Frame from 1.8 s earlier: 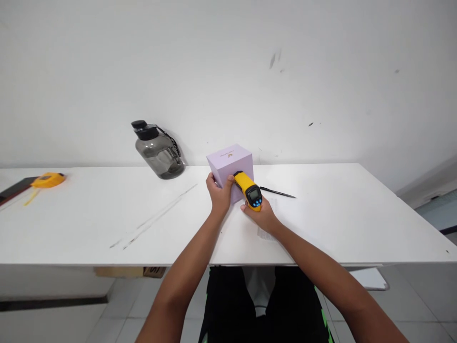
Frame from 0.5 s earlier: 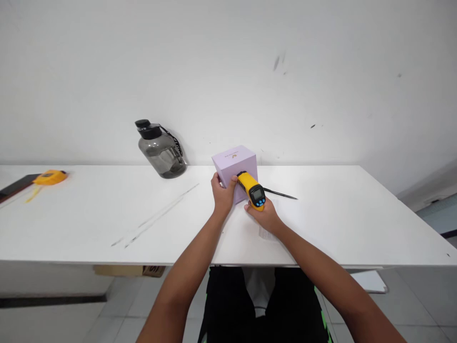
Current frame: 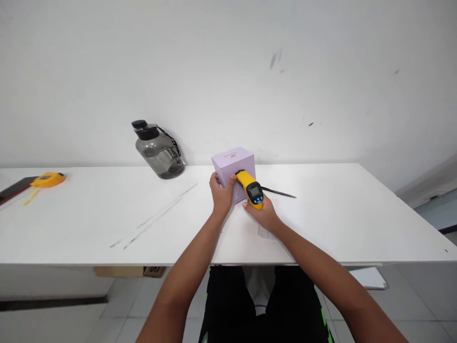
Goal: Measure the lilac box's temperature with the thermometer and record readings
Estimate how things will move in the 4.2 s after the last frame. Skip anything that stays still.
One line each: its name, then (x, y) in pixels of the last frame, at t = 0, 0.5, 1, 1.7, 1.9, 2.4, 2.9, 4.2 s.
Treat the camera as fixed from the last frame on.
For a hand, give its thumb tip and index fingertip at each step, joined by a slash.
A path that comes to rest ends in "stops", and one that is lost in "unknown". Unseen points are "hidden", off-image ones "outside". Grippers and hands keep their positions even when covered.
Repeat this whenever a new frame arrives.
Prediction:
lilac box: (233, 171) (229, 172) (224, 170) (223, 170) (224, 168) (240, 175) (234, 175) (239, 175)
yellow infrared thermometer: (250, 188) (266, 178) (261, 178) (268, 173) (276, 169) (289, 169) (281, 174) (282, 179)
black pen: (278, 192) (278, 192) (278, 192) (278, 192) (278, 192) (278, 192) (278, 192) (286, 177)
left hand: (233, 174)/(219, 171) (231, 173)/(213, 172) (227, 172)/(208, 172) (226, 172)/(205, 171) (227, 174)/(206, 170) (238, 184)/(218, 171) (228, 176)/(219, 173) (239, 181)/(222, 172)
right hand: (242, 203)/(249, 201) (254, 188)/(261, 184) (254, 192)/(261, 176) (264, 184)/(266, 174) (272, 181)/(274, 171) (285, 180)/(284, 170) (279, 182)/(278, 173) (275, 176)/(275, 170)

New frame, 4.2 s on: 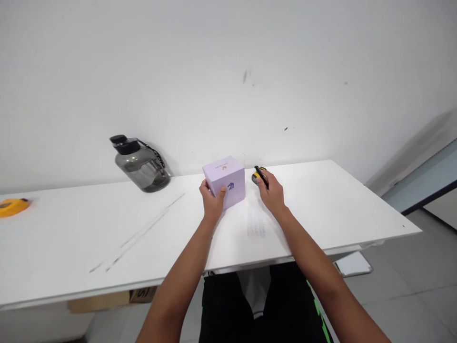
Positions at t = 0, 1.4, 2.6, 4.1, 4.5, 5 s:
black pen: (262, 177) (277, 199) (275, 199) (274, 201) (274, 199) (280, 204)
right hand: (258, 178)/(258, 172) (261, 199)/(270, 210) (262, 201)/(269, 211) (263, 200)/(275, 208) (263, 201)/(273, 209) (265, 193)/(268, 203)

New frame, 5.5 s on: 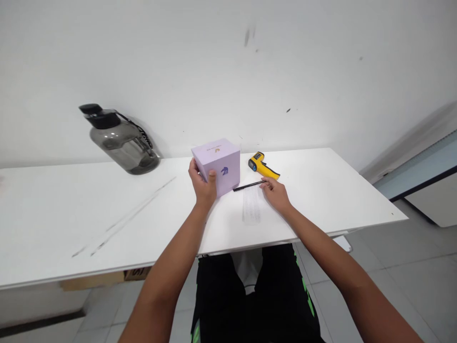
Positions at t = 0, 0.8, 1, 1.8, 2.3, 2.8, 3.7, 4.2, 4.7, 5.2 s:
yellow infrared thermometer: (261, 167) (258, 162) (260, 165) (248, 170) (239, 178) (238, 178) (238, 180) (238, 179) (258, 164) (247, 159)
black pen: (251, 185) (269, 174) stops
right hand: (264, 185)/(259, 179) (257, 173)/(265, 167) (259, 172)/(266, 166) (240, 188)/(245, 176) (229, 196)/(237, 192) (228, 195)/(235, 192) (228, 196)/(233, 191) (229, 195)/(235, 191) (245, 172)/(252, 175) (247, 175)/(248, 158)

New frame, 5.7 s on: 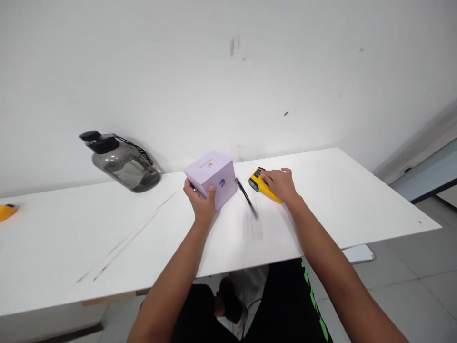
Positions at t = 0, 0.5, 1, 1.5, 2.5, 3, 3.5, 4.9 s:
black pen: (246, 195) (237, 219) (246, 233) (286, 213) (286, 204) stops
right hand: (264, 174)/(260, 179) (249, 187)/(251, 183) (233, 225)/(220, 225) (261, 204)/(268, 214) (262, 204)/(268, 216) (263, 204)/(268, 217) (263, 203)/(268, 215) (265, 200)/(268, 212)

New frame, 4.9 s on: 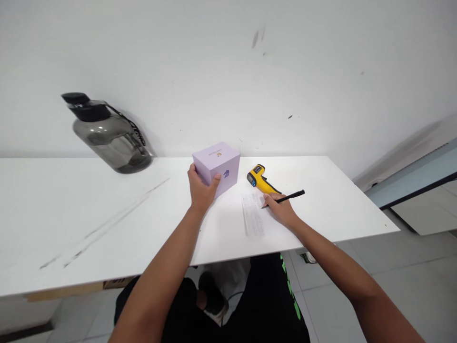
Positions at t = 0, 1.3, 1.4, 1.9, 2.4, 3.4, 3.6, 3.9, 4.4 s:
lilac box: (217, 168) (221, 170) (220, 171) (217, 170) (228, 171) (216, 171) stops
yellow infrared thermometer: (261, 181) (261, 181) (261, 181) (261, 181) (261, 181) (261, 181) (258, 177) (255, 176) (247, 177)
black pen: (284, 198) (284, 200) (284, 200) (285, 201) (285, 199) (243, 216) (235, 213) stops
left hand: (220, 175)/(197, 162) (221, 179)/(198, 162) (222, 180)/(199, 163) (216, 180)/(197, 163) (228, 195)/(202, 164) (208, 176)/(194, 163) (210, 175)/(194, 163) (202, 171)/(192, 165) (205, 171)/(194, 165)
right hand: (263, 195)/(265, 207) (261, 193)/(263, 204) (261, 192)/(263, 204) (261, 192)/(263, 205) (262, 191)/(262, 204) (262, 200)/(248, 190) (255, 187)/(259, 171) (254, 187)/(257, 169) (242, 190)/(249, 171)

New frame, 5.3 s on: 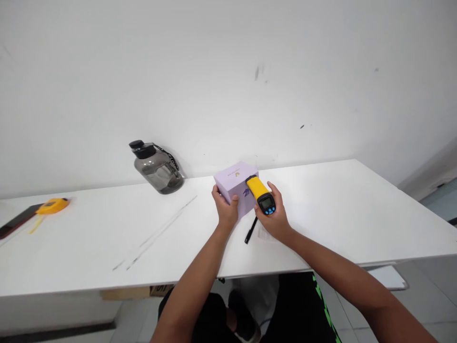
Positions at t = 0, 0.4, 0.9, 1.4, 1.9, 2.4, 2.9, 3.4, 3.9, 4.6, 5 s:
yellow infrared thermometer: (261, 194) (276, 186) (265, 191) (257, 195) (254, 195) (254, 196) (258, 194) (286, 178) (282, 186) (288, 190) (288, 190)
black pen: (253, 227) (253, 227) (253, 227) (253, 227) (253, 227) (253, 227) (253, 227) (253, 227) (253, 227) (254, 224) (268, 217)
left hand: (235, 197)/(219, 183) (241, 198)/(221, 184) (240, 192)/(219, 180) (231, 187)/(219, 179) (231, 187)/(220, 181) (231, 188)/(221, 182) (231, 186)/(220, 182) (231, 186)/(212, 181) (232, 187)/(211, 180) (238, 189)/(213, 181) (239, 189)/(214, 181)
right hand: (255, 207)/(266, 182) (264, 196)/(279, 176) (256, 201)/(269, 182) (251, 206)/(261, 185) (249, 207)/(255, 186) (249, 207)/(255, 186) (251, 203)/(258, 185) (281, 187)/(285, 168) (274, 195)/(280, 179) (266, 204)/(258, 206) (269, 207)/(270, 203)

